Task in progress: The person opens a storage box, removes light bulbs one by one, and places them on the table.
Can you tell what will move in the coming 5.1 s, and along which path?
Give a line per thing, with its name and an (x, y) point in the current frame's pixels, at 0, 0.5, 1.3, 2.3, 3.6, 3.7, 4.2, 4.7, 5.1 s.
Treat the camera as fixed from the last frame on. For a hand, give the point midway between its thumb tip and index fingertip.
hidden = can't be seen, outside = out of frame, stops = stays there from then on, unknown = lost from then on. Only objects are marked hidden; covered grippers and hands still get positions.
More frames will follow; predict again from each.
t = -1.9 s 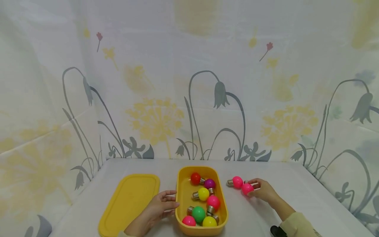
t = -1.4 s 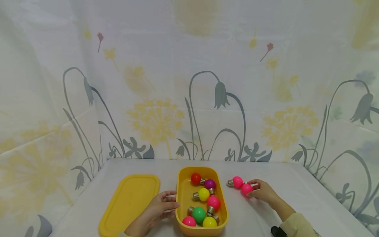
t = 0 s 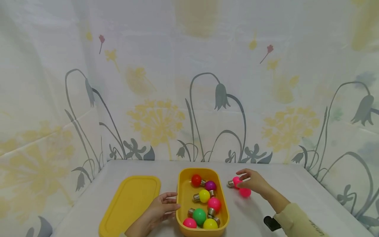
red light bulb: (198, 180) (198, 180) (198, 180) (198, 180) (185, 189) (185, 188) (186, 184) (190, 181) (201, 183)
right hand: (238, 179) (228, 178) (216, 172) (194, 170) (188, 188) (188, 187) (188, 183) (191, 180) (202, 182)

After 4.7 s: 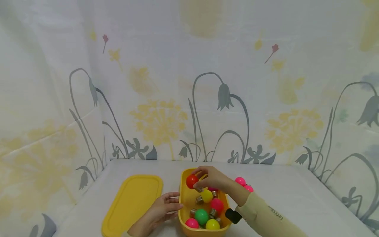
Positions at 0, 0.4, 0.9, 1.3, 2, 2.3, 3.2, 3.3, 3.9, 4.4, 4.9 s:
red light bulb: (192, 181) (203, 183) (218, 184) (227, 184) (243, 184) (255, 184) (259, 190) stops
right hand: (194, 181) (205, 183) (219, 183) (227, 182) (245, 182) (256, 182) (260, 186) (260, 187) (264, 181) (256, 178) (247, 174)

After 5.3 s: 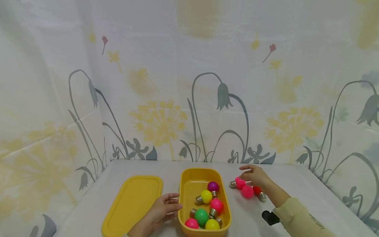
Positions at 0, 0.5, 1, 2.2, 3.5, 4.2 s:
purple light bulb: (213, 188) (213, 188) (213, 188) (213, 188) (187, 193) (187, 190)
right hand: (240, 172) (230, 168) (219, 167) (199, 171) (190, 193) (189, 191)

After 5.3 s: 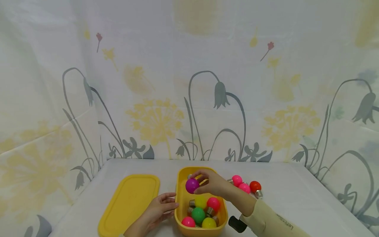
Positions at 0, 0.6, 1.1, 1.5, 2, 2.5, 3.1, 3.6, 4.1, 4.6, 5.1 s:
purple light bulb: (192, 184) (210, 185) (223, 183) (227, 183) (229, 190) (228, 192) (229, 192) (229, 193) (235, 197) stops
right hand: (194, 184) (211, 185) (223, 182) (229, 183) (230, 189) (230, 192) (231, 192) (233, 192) (236, 189) (232, 184) (226, 181)

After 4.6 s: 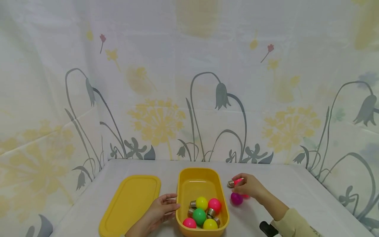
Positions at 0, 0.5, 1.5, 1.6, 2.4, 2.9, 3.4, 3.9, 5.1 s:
yellow light bulb: (200, 203) (200, 203) (200, 203) (200, 203) (200, 203) (201, 203) (199, 201) (197, 194) (209, 185)
right hand: (233, 185) (227, 182) (211, 181) (209, 181) (194, 188) (198, 200) (198, 201) (196, 193) (209, 182)

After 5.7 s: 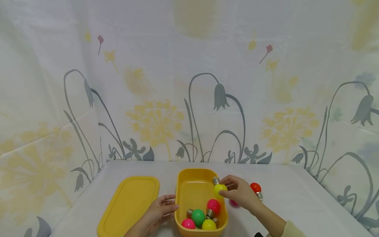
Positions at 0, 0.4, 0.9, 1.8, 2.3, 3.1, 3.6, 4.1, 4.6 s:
yellow light bulb: (220, 189) (231, 190) (242, 194) (256, 203) stops
right hand: (220, 187) (232, 188) (243, 191) (256, 197) (254, 197) (257, 195) (251, 188) (240, 186) (230, 184)

